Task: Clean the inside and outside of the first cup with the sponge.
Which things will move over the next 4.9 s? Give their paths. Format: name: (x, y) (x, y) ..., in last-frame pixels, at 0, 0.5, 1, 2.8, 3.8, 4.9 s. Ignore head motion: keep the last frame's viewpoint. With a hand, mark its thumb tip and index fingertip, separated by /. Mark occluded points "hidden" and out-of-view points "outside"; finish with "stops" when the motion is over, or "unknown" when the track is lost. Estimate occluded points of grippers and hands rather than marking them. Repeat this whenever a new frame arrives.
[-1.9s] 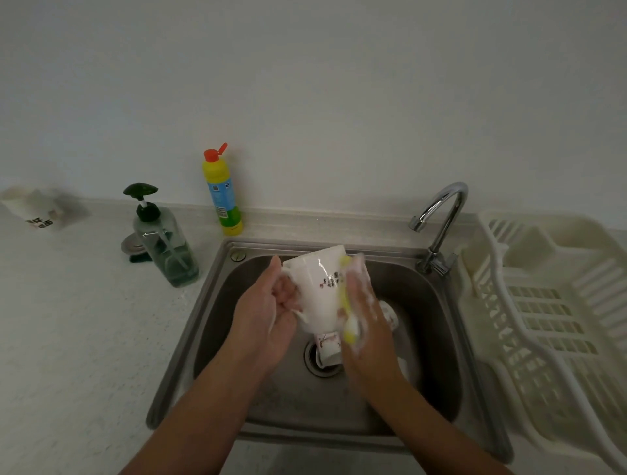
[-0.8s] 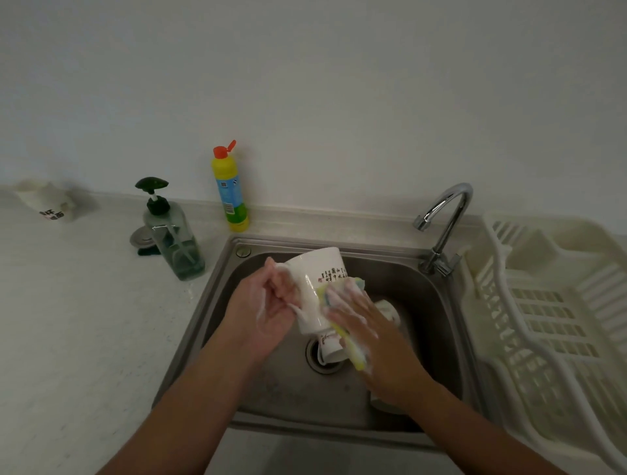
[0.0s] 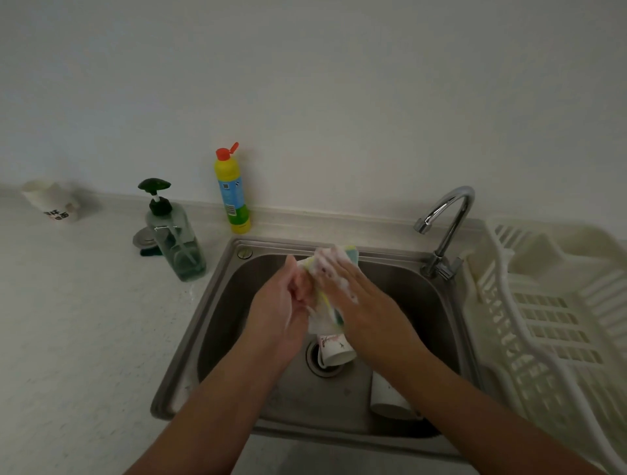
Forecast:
large white mug with pink flowers and black writing: (321, 309) (320, 315) (313, 285) (323, 296) (332, 270) (315, 268)
yellow sponge: (333, 277) (333, 276) (331, 312) (347, 294) (380, 286) (342, 288)
left hand: (296, 258)/(319, 280) (301, 265)/(322, 289) (274, 270)/(278, 286) (314, 309)/(319, 318) (290, 279)/(302, 280) (311, 278)/(300, 285)
right hand: (340, 308)/(318, 266) (337, 323)/(321, 275) (337, 337)/(321, 302) (351, 307)/(347, 274) (370, 280)/(365, 263) (352, 307)/(343, 268)

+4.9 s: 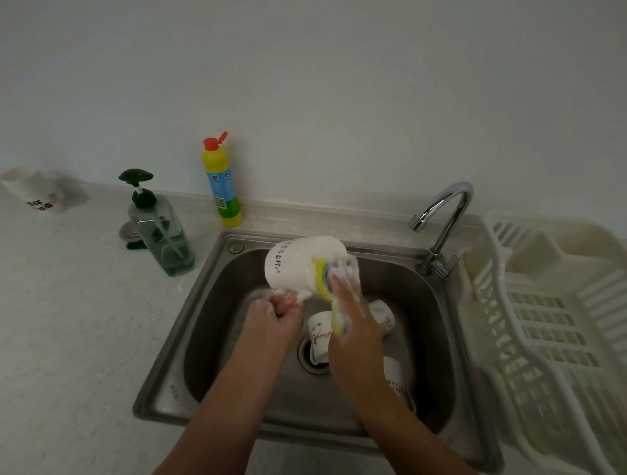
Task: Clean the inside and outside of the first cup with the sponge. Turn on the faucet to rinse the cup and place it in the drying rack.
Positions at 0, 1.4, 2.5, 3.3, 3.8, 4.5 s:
large white mug with pink flowers and black writing: (304, 266) (309, 271) (290, 260) (374, 290) (382, 289) (378, 304)
yellow sponge: (331, 288) (343, 300) (333, 231) stops
left hand: (298, 277)/(287, 284) (294, 257)/(291, 269) (271, 238)/(275, 252) (340, 269)/(341, 272) (346, 271)/(351, 276) (351, 284)/(350, 288)
right hand: (341, 309)/(332, 267) (351, 284)/(340, 280) (349, 247)/(354, 247) (433, 263)/(444, 256) (450, 266)/(452, 261) (415, 303)/(428, 278)

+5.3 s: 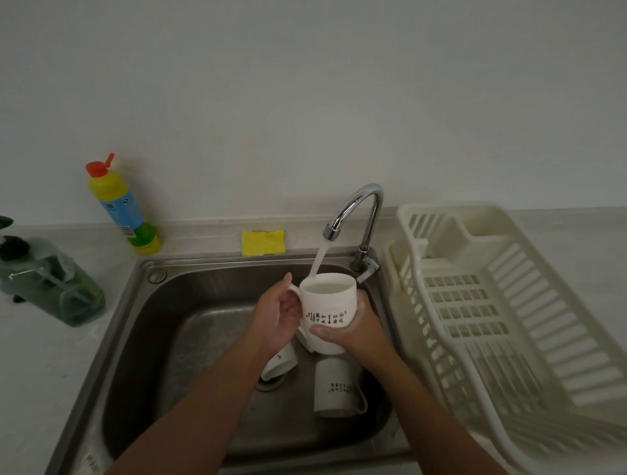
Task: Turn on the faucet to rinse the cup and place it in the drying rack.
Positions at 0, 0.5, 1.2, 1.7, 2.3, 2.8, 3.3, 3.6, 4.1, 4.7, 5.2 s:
large white mug with pink flowers and black writing: (328, 309) (331, 294) (331, 280) (340, 277) (315, 285) (311, 282) (292, 282) (280, 280) (304, 292) (323, 294) (318, 278)
left hand: (295, 278)/(302, 291) (300, 275)/(309, 279) (314, 267)/(327, 276) (316, 251)/(333, 265) (293, 275)/(300, 278) (284, 275)/(286, 267) (299, 294)/(291, 263) (308, 289)/(270, 259) (320, 311)/(291, 277) (331, 324)/(315, 270) (331, 306)/(315, 251)
right hand: (311, 333)/(338, 294) (309, 318)/(349, 280) (310, 303)/(353, 263) (314, 300)/(361, 258) (296, 303)/(325, 264) (299, 284)/(319, 260) (304, 281)/(307, 266) (317, 276)/(307, 280) (331, 285)/(329, 297) (350, 296)/(357, 303) (343, 282)/(345, 293)

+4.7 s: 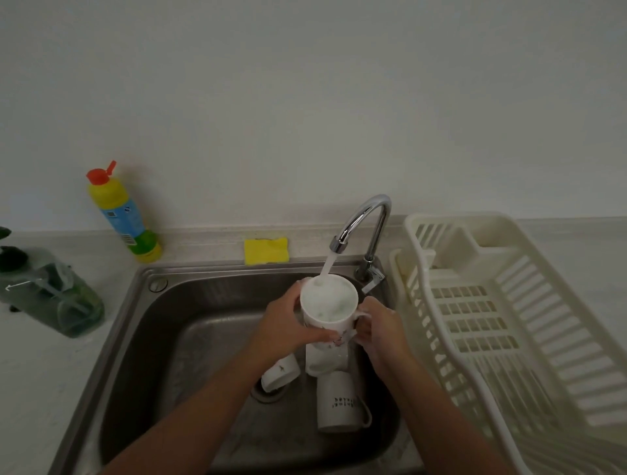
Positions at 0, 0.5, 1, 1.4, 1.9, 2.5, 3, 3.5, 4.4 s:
large white mug with pink flowers and black writing: (329, 308) (324, 291) (323, 303) (316, 290) (318, 275) (296, 353) (272, 399) (324, 338) (333, 269)
left hand: (337, 339)/(320, 282) (337, 320)/(320, 263) (331, 316)/(317, 277) (332, 316)/(309, 259) (334, 303)/(307, 244) (306, 332)/(298, 339) (290, 360)/(266, 378) (321, 335)/(313, 321) (345, 297)/(317, 250)
right hand: (356, 310)/(365, 318) (349, 295)/(352, 308) (352, 294)/(361, 300) (339, 299)/(344, 301) (346, 276)/(345, 281) (325, 319)/(322, 330) (299, 367)/(301, 372) (337, 300)/(331, 304) (352, 280)/(348, 280)

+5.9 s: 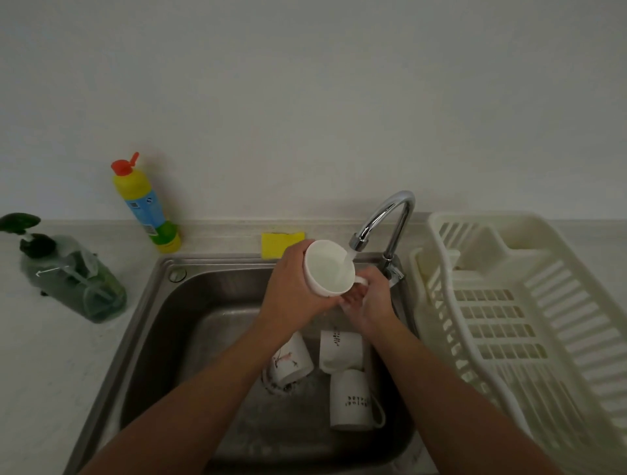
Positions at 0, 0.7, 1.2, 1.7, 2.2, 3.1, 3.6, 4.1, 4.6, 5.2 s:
large white mug with pink flowers and black writing: (327, 269) (333, 265) (349, 311) (322, 317) (323, 276) (350, 283) (337, 321) (326, 308) (338, 285) (330, 321)
left hand: (348, 298)/(320, 243) (356, 295)/(321, 239) (359, 323)/(341, 283) (342, 331)/(315, 287) (343, 300)/(314, 251) (370, 310)/(339, 259) (349, 325)/(330, 286) (345, 330)/(322, 281) (355, 315)/(333, 259) (336, 321)/(321, 291)
right hand: (354, 272)/(354, 280) (360, 255)/(357, 271) (375, 291)/(375, 301) (351, 312)/(356, 322) (340, 287)/(345, 293) (374, 270)/(372, 282) (367, 301)/(370, 311) (352, 313)/(354, 321) (363, 296)/(363, 298) (352, 285)/(356, 306)

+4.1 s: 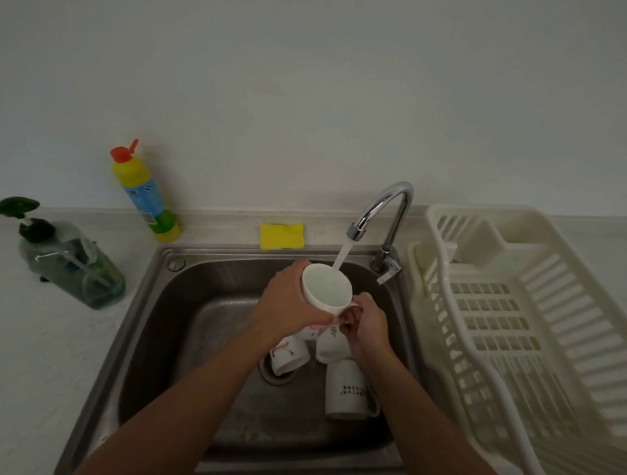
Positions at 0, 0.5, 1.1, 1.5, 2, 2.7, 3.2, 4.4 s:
large white mug with pink flowers and black writing: (323, 297) (335, 274) (326, 310) (301, 313) (286, 289) (309, 282) (290, 286) (332, 285)
left hand: (341, 319)/(319, 270) (351, 303)/(331, 249) (333, 310)/(319, 281) (299, 277)/(291, 290) (292, 312)/(272, 253) (323, 300)/(299, 260) (292, 282)/(296, 279) (354, 272)/(322, 283)
right hand: (349, 303)/(351, 310) (360, 286)/(360, 288) (349, 275)/(353, 296) (334, 284)/(339, 302) (314, 273)/(322, 282) (324, 269)/(315, 275) (327, 266)/(315, 284) (356, 287)/(350, 294)

